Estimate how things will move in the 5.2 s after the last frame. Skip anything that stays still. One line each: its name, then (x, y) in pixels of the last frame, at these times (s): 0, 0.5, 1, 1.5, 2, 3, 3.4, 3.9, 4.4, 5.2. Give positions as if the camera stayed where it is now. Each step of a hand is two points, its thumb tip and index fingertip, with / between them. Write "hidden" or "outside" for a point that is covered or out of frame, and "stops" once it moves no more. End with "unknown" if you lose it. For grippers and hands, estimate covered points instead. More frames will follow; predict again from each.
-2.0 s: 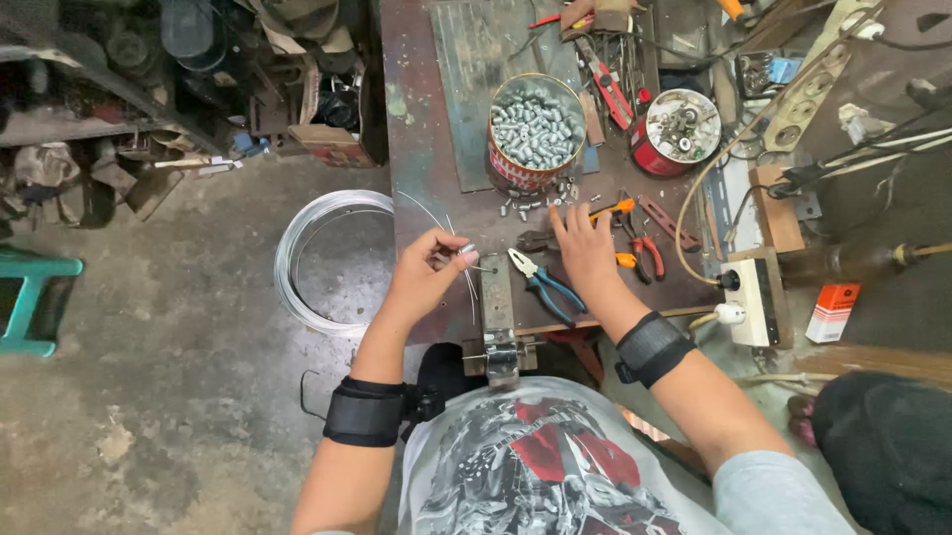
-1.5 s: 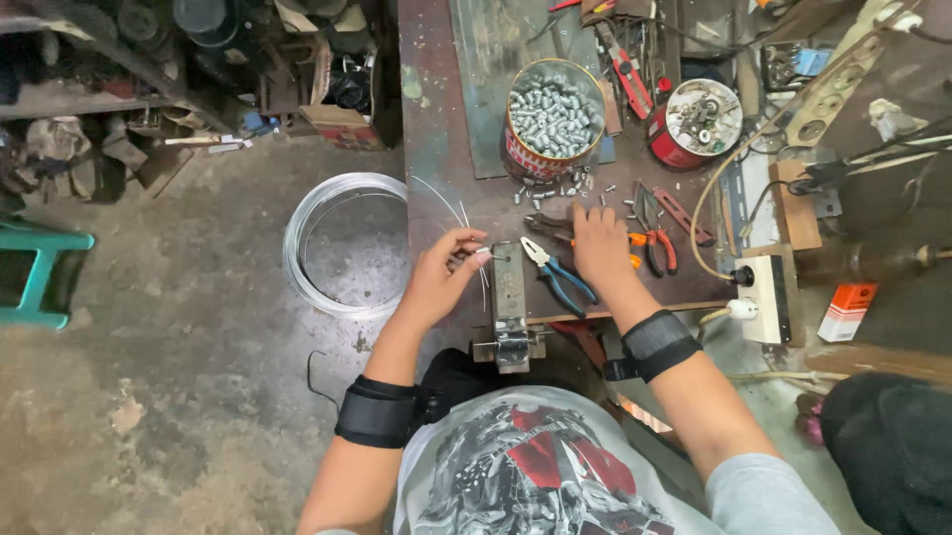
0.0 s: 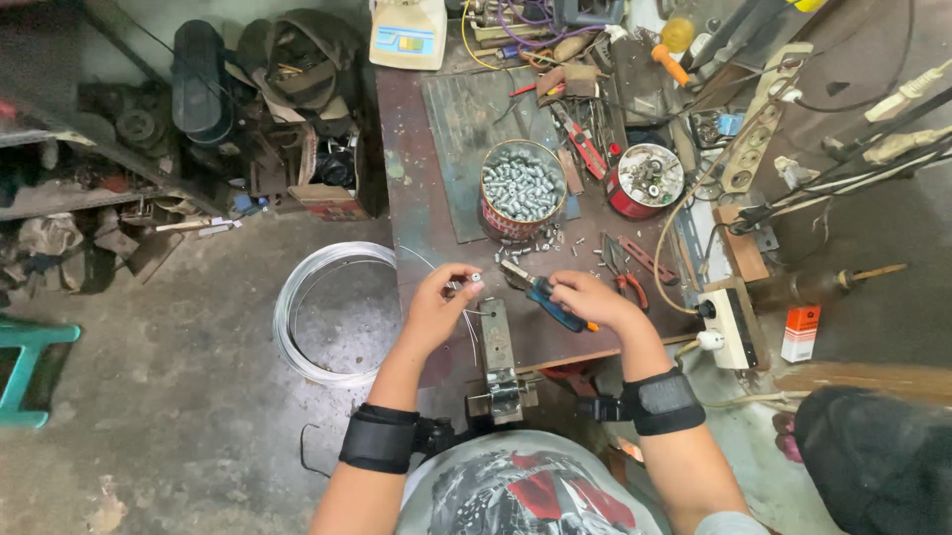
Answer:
blue-handled pliers: (547, 300) (515, 289) (509, 274) (516, 269) (517, 272) (519, 281) (536, 288) (527, 310) (526, 307) (541, 302)
orange-and-black pliers: (553, 300) (562, 306) (563, 303) (512, 253) (509, 253) (539, 285) (548, 295) (554, 291) (553, 282) (563, 283)
small silver wire spring: (473, 278) (479, 272) (473, 262) (487, 266) (487, 267) (486, 268) (471, 265) (475, 263) (488, 271) (502, 261)
left hand: (479, 288)/(479, 275) (484, 282)/(483, 267) (485, 275)/(483, 251) (499, 279)/(490, 254) (494, 282)/(489, 251) (485, 279)/(484, 261) (482, 274)/(470, 257) (474, 268)/(481, 253) (489, 279)/(487, 264) (494, 270)/(491, 256)
right hand: (554, 293)/(554, 301) (528, 286)/(538, 296) (518, 294)/(531, 286) (530, 280)/(511, 237) (516, 279)/(515, 236) (505, 296)/(512, 253) (535, 302)/(549, 290) (540, 334)/(545, 295) (535, 334)/(550, 297) (514, 259)/(513, 265)

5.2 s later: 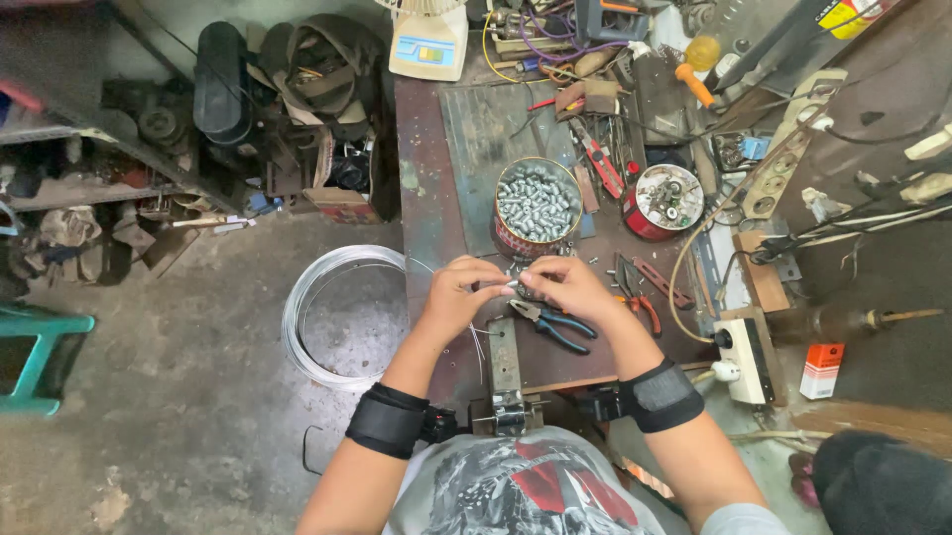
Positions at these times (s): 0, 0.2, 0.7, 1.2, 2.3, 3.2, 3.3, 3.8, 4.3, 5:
small silver wire spring: (513, 281) (511, 280) (545, 207) hidden hidden hidden hidden hidden hidden hidden
length of thin silver wire: hidden hidden hidden hidden (467, 347) (475, 394) (476, 400) (480, 425) (482, 406) (465, 354)
left hand: (505, 291)/(502, 276) (505, 285)/(504, 272) (506, 307)/(500, 302) (495, 338)/(489, 327) (478, 391)/(488, 371) (484, 430)/(482, 433) (483, 431)/(484, 439) (478, 434)/(468, 436) (471, 408)/(470, 406) (412, 362)/(415, 355)
right hand: (525, 279)/(524, 285) (522, 280)/(520, 281) (545, 211)/(548, 209) (542, 252)/(545, 252) (553, 415)/(544, 407) (540, 402)/(541, 392) (538, 401)/(541, 393) (547, 396)/(551, 381) (497, 414)/(495, 402) (540, 325)/(542, 322)

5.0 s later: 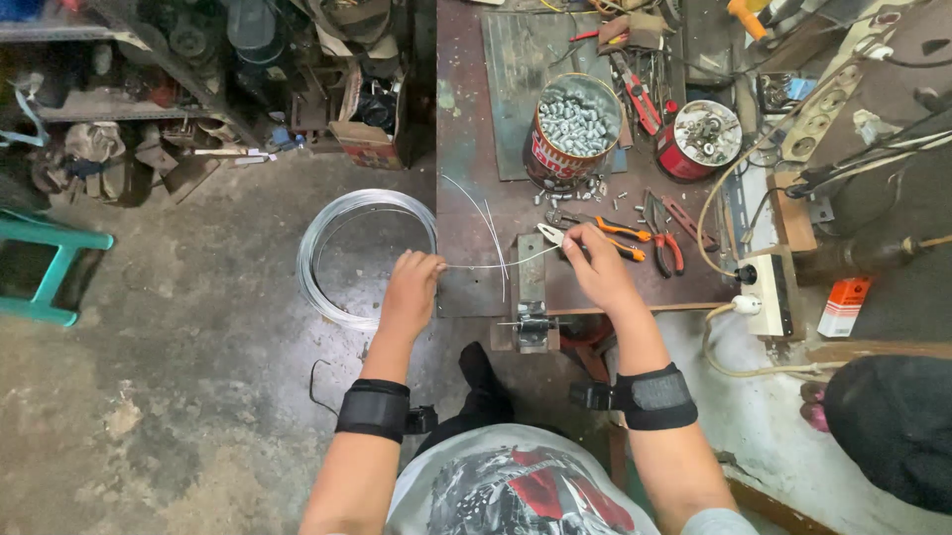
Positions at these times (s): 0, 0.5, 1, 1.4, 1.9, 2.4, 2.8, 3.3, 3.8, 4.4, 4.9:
length of thin silver wire: (491, 266) (499, 272) (476, 239) (457, 263) (450, 290) (473, 288) (476, 308) (488, 292) (492, 313) (488, 326) (498, 327)
left hand: (439, 269)/(443, 263) (495, 279)/(489, 270) (442, 229)/(442, 220) (465, 259)/(481, 247) (475, 268)/(432, 285) (475, 301)/(457, 309) (459, 318)/(433, 331) (489, 302)/(486, 298) (493, 317)/(488, 318) (493, 326)/(484, 335) (498, 325)/(502, 331)
right hand: (566, 243)/(568, 242) (512, 277)/(525, 272) (540, 246)/(545, 243) (535, 251)/(532, 242) (530, 247)/(525, 244) (535, 240)/(532, 229) (586, 217)/(581, 205) (515, 276)/(516, 274) (537, 284)/(537, 277) (550, 334)/(555, 324) (545, 327)/(549, 324)

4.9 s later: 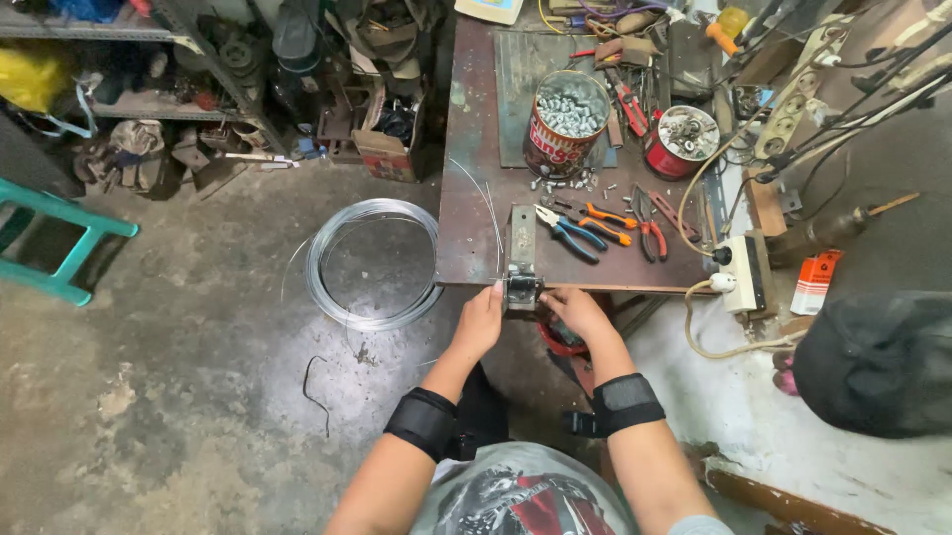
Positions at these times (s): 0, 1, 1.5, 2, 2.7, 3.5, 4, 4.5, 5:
length of thin silver wire: (497, 288) (508, 297) (447, 339) (454, 317) (453, 308) stops
metal winder crank handle: (544, 291) (550, 265) (551, 266) (549, 295) (554, 283) (550, 296) (541, 308) (547, 263) (549, 289)
left hand: (497, 284)/(501, 295) (512, 295)/(520, 307) (512, 301)/(511, 307) (507, 308)/(504, 304) (510, 300)/(502, 315) (505, 295)/(505, 303) (504, 294)/(503, 302) (507, 292)/(511, 290) (503, 292)/(509, 291)
right hand: (541, 298)/(544, 299) (557, 249)/(560, 246) (558, 257)/(559, 246) (551, 305)/(553, 301) (572, 289)/(569, 286) (568, 313)/(560, 302) (553, 336)/(547, 328) (559, 252)/(555, 243) (570, 307)/(561, 292)

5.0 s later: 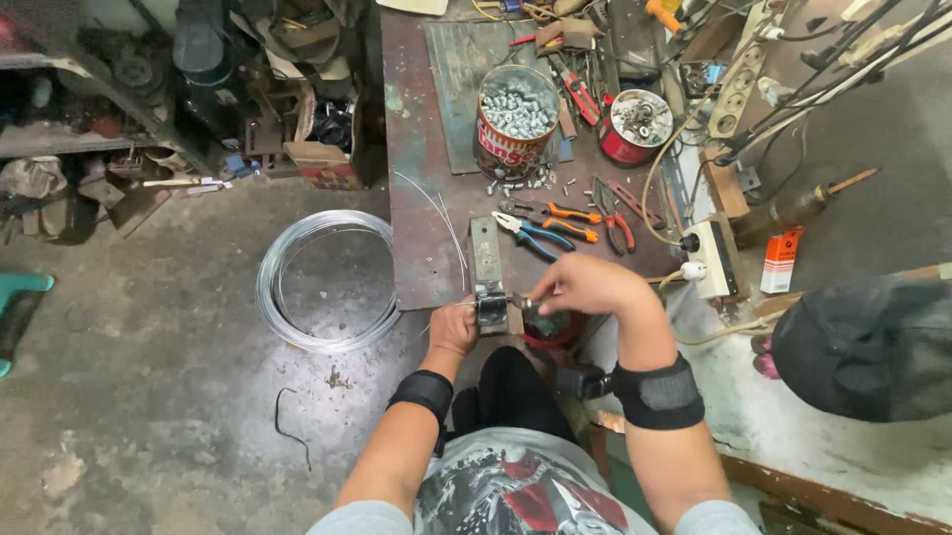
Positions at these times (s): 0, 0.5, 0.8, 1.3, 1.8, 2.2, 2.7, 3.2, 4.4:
metal winder crank handle: (522, 302) (518, 322) (518, 282) (519, 316) (511, 286) (518, 295) (519, 316) (511, 286) (507, 268)
right hand: (545, 316)/(534, 301) (536, 345)/(528, 330) (534, 280)/(525, 272) (544, 351)/(535, 337) (523, 290)/(516, 279) (539, 307)/(528, 298) (538, 338)/(527, 328) (519, 281)/(523, 278) (523, 251)/(514, 241)

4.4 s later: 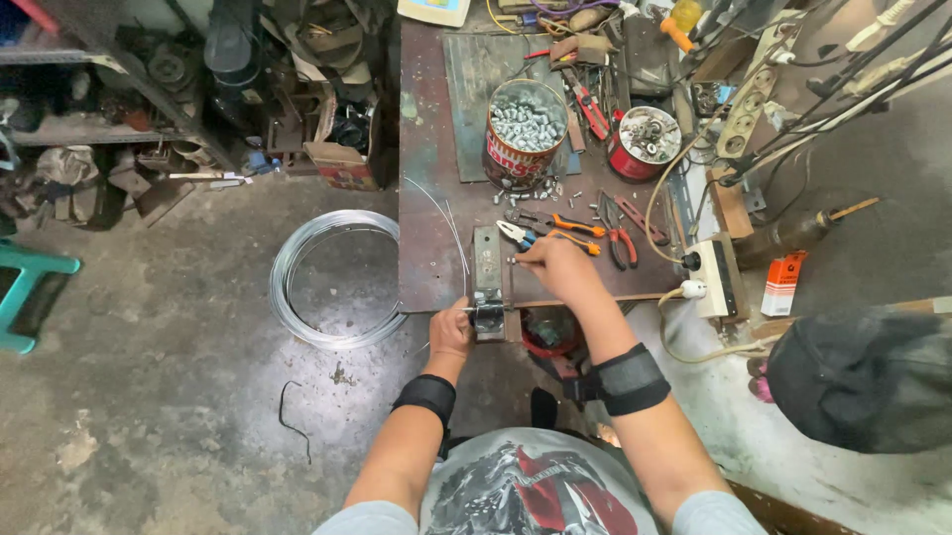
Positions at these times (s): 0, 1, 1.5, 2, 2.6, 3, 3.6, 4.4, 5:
length of thin silver wire: (425, 346) hidden hidden (475, 362) hidden hidden (490, 360) (480, 362) (506, 359)
metal winder crank handle: (510, 282) (515, 306) (512, 324) (521, 299) (510, 329) (516, 301) (512, 327) (512, 298) (512, 283)
right hand: (527, 267)/(518, 257) (521, 315)/(516, 304) (525, 347)/(523, 345) (540, 298)/(537, 286) (526, 363)/(521, 347) (533, 303)/(529, 289) (525, 352)/(521, 341) (528, 305)/(515, 286) (530, 268)/(525, 260)

